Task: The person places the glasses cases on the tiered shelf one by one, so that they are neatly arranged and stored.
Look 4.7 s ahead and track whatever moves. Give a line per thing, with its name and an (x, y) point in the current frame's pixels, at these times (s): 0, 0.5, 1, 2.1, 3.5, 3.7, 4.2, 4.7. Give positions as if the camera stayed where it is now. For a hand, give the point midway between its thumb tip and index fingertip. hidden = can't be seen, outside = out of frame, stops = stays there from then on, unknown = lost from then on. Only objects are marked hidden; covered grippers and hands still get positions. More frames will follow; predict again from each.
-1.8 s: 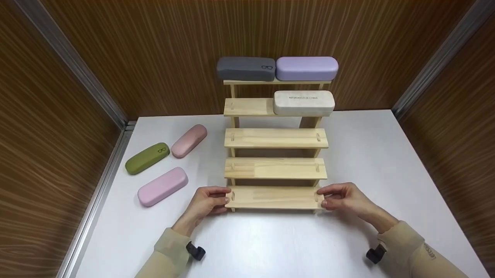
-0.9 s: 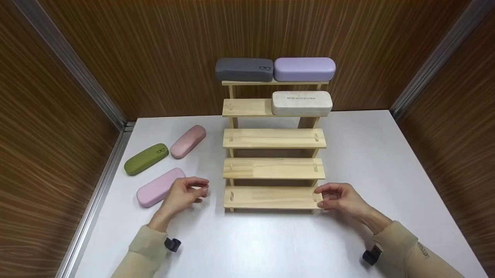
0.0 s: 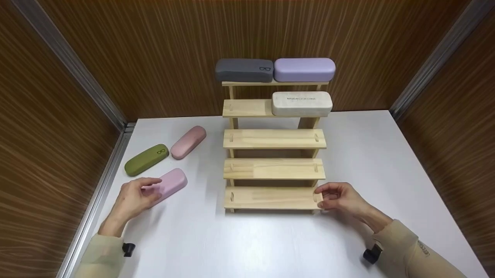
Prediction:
lilac-pink glasses case: (162, 188) (163, 188) (162, 189) (166, 183) (190, 148) (196, 145) (207, 138) (219, 132)
left hand: (165, 186) (160, 192) (160, 192) (161, 183) (186, 150) (190, 147) (202, 139) (215, 132)

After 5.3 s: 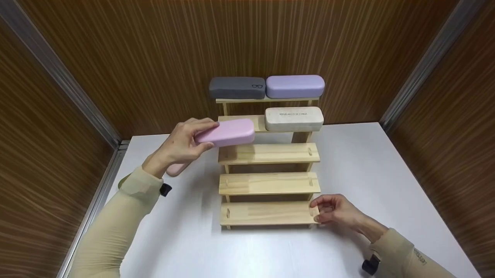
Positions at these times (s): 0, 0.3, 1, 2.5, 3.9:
lilac-pink glasses case: (224, 134) (230, 125) (234, 121) stops
left hand: (221, 133) (227, 125) (230, 119) (220, 119) (178, 141)

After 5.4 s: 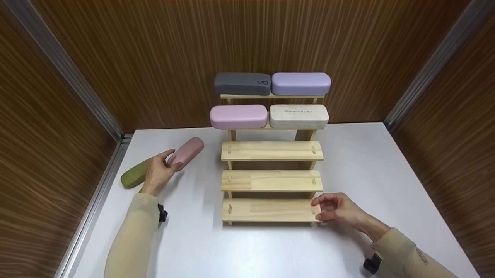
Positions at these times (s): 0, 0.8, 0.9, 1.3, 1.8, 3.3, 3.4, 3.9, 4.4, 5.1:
pale rose-pink glasses case: (186, 154) (186, 154) (186, 154) (186, 153) (186, 153) (179, 152) (179, 152) (177, 152) stops
left hand: (182, 155) (186, 157) (185, 156) (185, 156) (185, 155) (176, 152) (176, 153) (174, 153) (169, 153) (169, 156)

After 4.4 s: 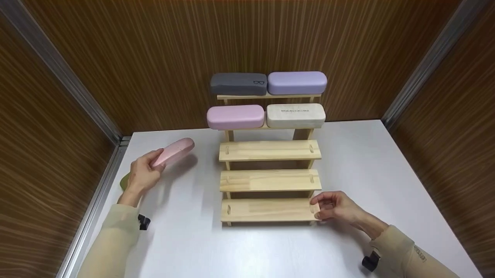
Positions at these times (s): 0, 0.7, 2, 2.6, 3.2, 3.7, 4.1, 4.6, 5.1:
pale rose-pink glasses case: (172, 154) (173, 156) (191, 158) (206, 157) (225, 155) (238, 152) (253, 148) (267, 145) (282, 146)
left hand: (167, 155) (167, 157) (183, 160) (198, 160) (217, 156) (231, 153) (243, 148) (258, 145) (274, 144)

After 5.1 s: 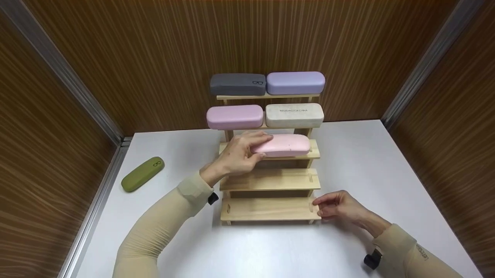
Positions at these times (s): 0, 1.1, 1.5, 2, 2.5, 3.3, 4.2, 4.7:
pale rose-pink glasses case: (281, 145) (295, 146) stops
left hand: (273, 144) (289, 144) (288, 143) (285, 144) (274, 145) (252, 147) (215, 146) (191, 154)

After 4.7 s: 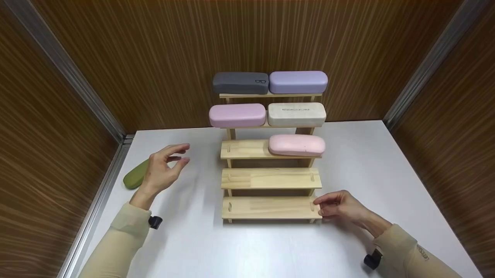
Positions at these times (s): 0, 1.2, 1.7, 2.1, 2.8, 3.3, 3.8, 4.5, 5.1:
olive green glasses case: (139, 175) (139, 175) (145, 170) (146, 170) (146, 170) (145, 169) (146, 170) (147, 168) (154, 163)
left hand: (194, 152) (159, 166) (150, 170) (149, 170) (148, 171) (148, 173) (148, 171) (149, 169) (155, 165)

